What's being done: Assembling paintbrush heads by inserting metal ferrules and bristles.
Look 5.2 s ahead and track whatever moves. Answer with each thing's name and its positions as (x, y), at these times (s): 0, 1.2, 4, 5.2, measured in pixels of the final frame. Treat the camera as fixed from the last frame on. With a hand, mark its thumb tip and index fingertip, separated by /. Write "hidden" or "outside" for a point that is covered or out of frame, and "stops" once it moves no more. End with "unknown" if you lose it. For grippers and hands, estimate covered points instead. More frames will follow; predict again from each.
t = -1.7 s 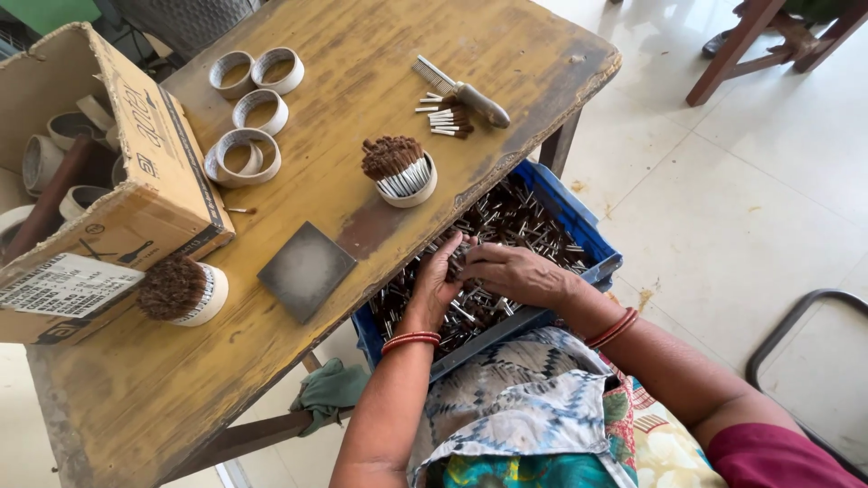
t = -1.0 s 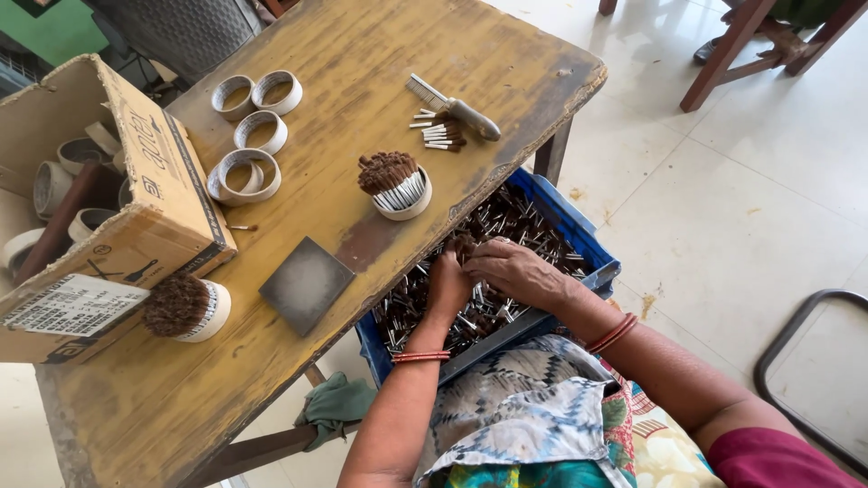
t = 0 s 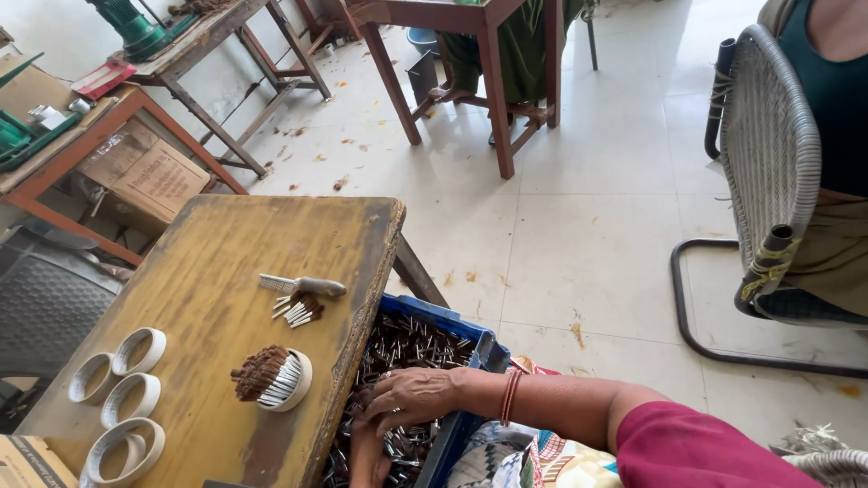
bunch of brown-bristled brush heads with metal ferrules: (372, 407) (379, 423) (382, 428) (393, 430)
left hand: (386, 409)/(378, 401) (376, 403)/(377, 392) (378, 446)/(367, 435) (393, 414)/(381, 398)
right hand: (388, 440)/(362, 418) (386, 447)/(352, 412) (404, 447)/(361, 414) (405, 455)/(365, 417)

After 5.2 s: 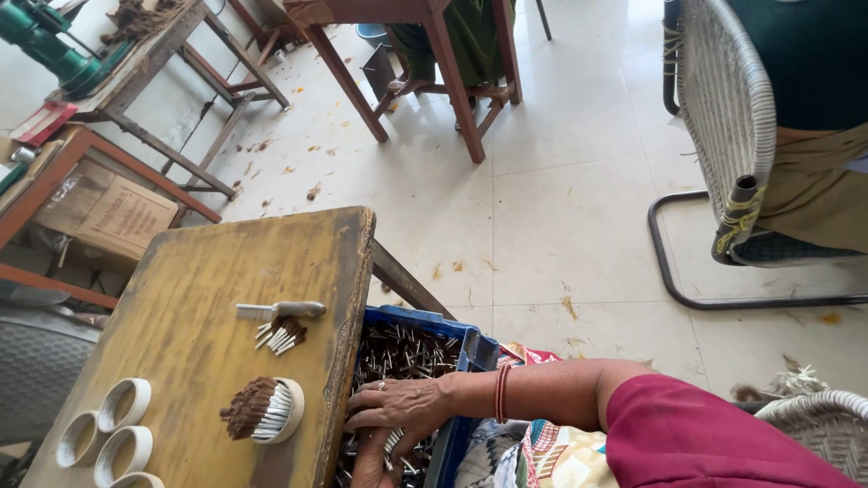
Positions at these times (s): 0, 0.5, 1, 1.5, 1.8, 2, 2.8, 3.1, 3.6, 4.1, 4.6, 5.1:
bunch of brown-bristled brush heads with metal ferrules: (385, 435) (384, 436) (365, 429) (366, 435) (368, 429) (367, 427) (371, 423) (385, 432) (366, 430) (356, 424) (358, 426) (351, 421)
left hand: (385, 418)/(373, 404) (390, 415)/(380, 400) (366, 414)/(374, 407) (363, 416)/(372, 405) (356, 413)/(364, 407) (359, 411)/(368, 404) (388, 415)/(372, 393) (394, 415)/(379, 398) (379, 411)/(372, 394) (357, 408)/(354, 395) (364, 406)/(359, 392) (352, 405)/(358, 390)
right hand: (397, 460)/(351, 431) (397, 464)/(351, 433) (396, 453)/(376, 457) (393, 451)/(378, 449) (378, 418)/(366, 408) (372, 405)/(365, 396) (383, 448)/(351, 414) (404, 458)/(349, 427) (367, 433)/(346, 423) (363, 417)/(355, 410) (359, 418)/(339, 419) (368, 440)/(351, 442)

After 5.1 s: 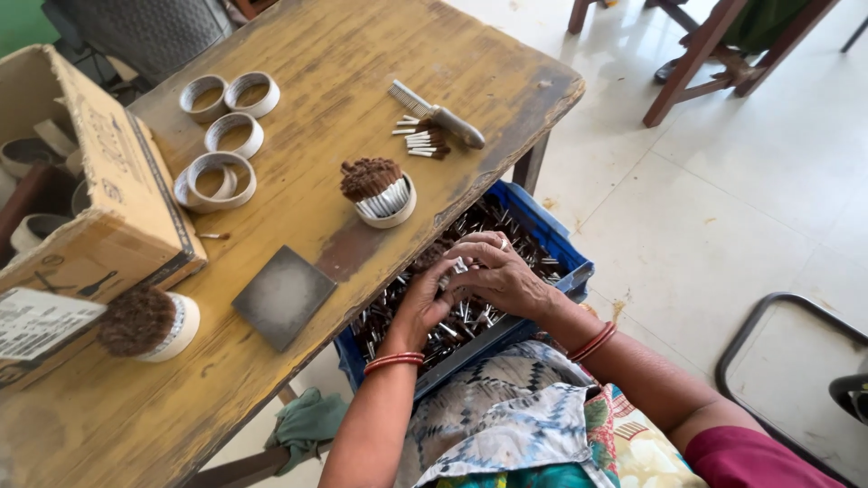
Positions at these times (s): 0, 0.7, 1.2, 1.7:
bunch of brown-bristled brush heads with metal ferrules: (449, 266) (456, 270) (459, 268) (475, 273)
left hand: (451, 254)/(459, 247) (477, 265)/(474, 252) (478, 265)/(475, 253) (501, 270)/(502, 263)
right hand: (463, 293)/(453, 283) (608, 218)/(615, 186) (705, 182)/(677, 170) outside/(748, 320)

